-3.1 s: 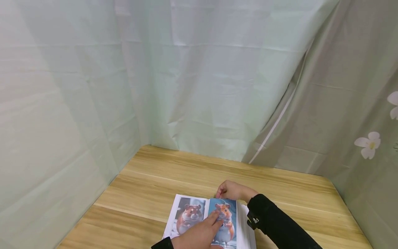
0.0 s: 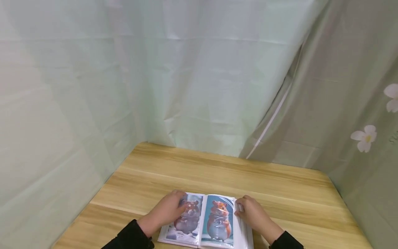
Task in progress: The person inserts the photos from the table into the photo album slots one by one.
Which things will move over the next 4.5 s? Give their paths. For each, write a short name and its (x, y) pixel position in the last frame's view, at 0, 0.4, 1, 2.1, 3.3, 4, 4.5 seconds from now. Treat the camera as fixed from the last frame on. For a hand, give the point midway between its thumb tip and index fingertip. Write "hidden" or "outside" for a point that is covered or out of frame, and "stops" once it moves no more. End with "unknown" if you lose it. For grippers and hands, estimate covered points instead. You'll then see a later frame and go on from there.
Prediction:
white photo album: (205, 221) (203, 219) (204, 218) (226, 215) (216, 215) (219, 215) hidden
left hand: (180, 203) (165, 209) (164, 207) (214, 212) (222, 223) (198, 217) unknown

